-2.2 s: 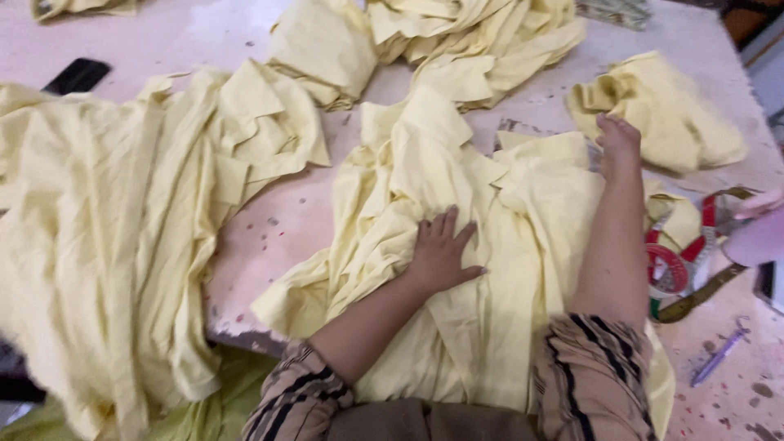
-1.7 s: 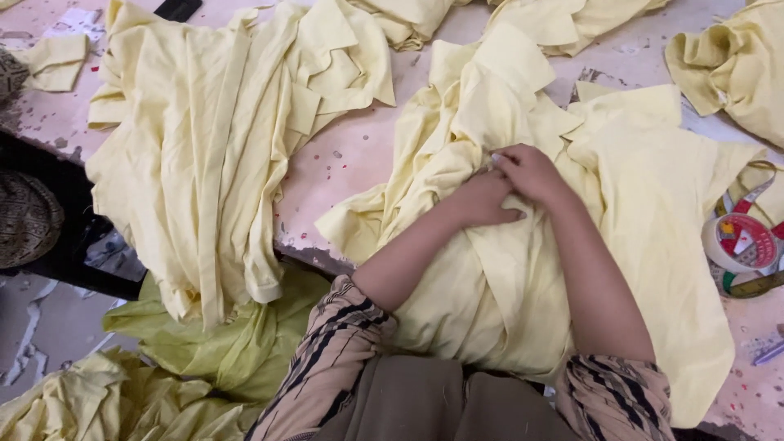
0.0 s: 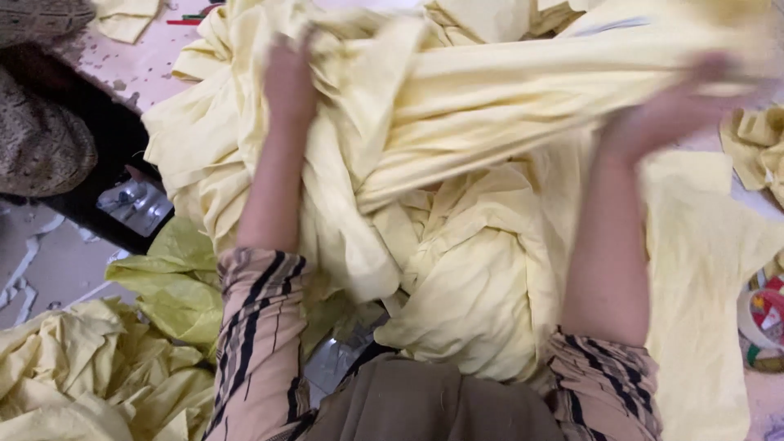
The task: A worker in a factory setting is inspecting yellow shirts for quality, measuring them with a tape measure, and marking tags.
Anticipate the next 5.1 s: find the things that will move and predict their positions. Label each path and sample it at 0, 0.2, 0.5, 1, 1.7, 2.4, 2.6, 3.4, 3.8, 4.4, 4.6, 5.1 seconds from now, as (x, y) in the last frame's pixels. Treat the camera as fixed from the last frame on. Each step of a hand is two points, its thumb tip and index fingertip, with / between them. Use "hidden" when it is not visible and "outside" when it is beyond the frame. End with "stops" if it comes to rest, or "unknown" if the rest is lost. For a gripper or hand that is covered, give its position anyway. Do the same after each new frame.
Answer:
pale yellow shirt: (490, 104) (535, 140) (515, 206) (523, 198) (525, 211) (571, 215) (576, 208) (561, 208) (570, 222) (574, 266) (552, 252) (560, 230)
pale yellow shirt: hidden hidden hidden hidden hidden hidden hidden hidden hidden (355, 127) (355, 127) (353, 106)
left hand: (304, 48)/(305, 33) (316, 83)/(308, 24) (396, 110)/(394, 71) (532, 225)/(542, 219) (550, 264)/(547, 267) (511, 143)/(507, 119) (605, 249)/(609, 228) (595, 233)/(605, 252) (497, 218)/(497, 148) (471, 328)/(479, 279) (479, 329)/(489, 293) (421, 128)/(415, 101)
right hand: (721, 60)/(722, 69) outside (683, 250)/(726, 223) (568, 185)/(578, 207) (570, 236)/(606, 203) (739, 236)/(737, 227) (714, 260)/(712, 282) (621, 263)/(696, 201) (714, 194)/(730, 183) (585, 169)/(611, 147) (543, 176)/(565, 152) (483, 190)/(489, 174)

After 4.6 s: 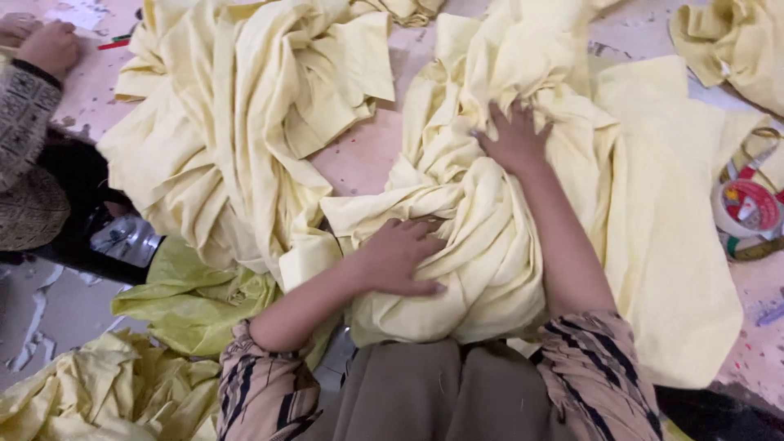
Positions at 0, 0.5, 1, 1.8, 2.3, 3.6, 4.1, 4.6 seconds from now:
pale yellow shirt: (496, 196) (516, 265) stops
pale yellow shirt: (270, 116) (279, 96) (302, 110) (455, 113) (456, 124) (507, 101) (509, 123) (512, 150)
left hand: (437, 284)/(443, 248) (360, 104)/(347, 79) (405, 91)/(399, 89) outside (536, 119)/(510, 71) (467, 195)/(462, 98) (383, 167)/(389, 128) (528, 234)/(528, 207)
right hand: (477, 124)/(495, 96) (422, 151)/(426, 134) (422, 106)/(426, 68) (594, 75)/(603, 75) (546, 99)/(566, 124) (701, 113)/(653, 68) (629, 118)/(625, 100) (543, 124)/(563, 135)

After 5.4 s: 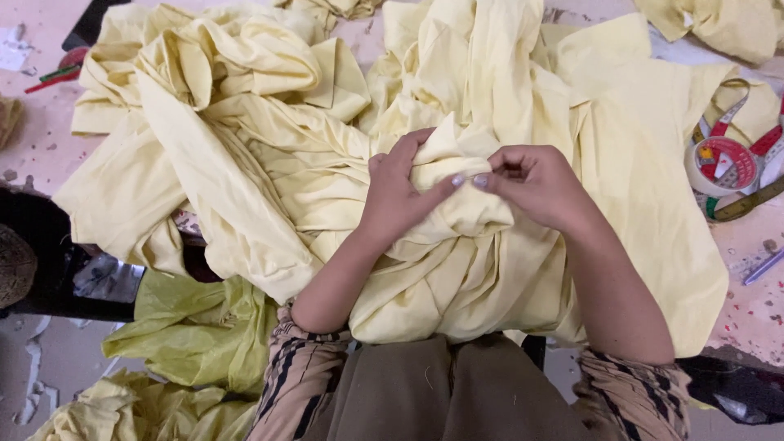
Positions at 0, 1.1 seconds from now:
left hand: (460, 182)/(441, 131) (448, 178)/(432, 155)
right hand: (480, 185)/(479, 183) (496, 205)/(486, 195)

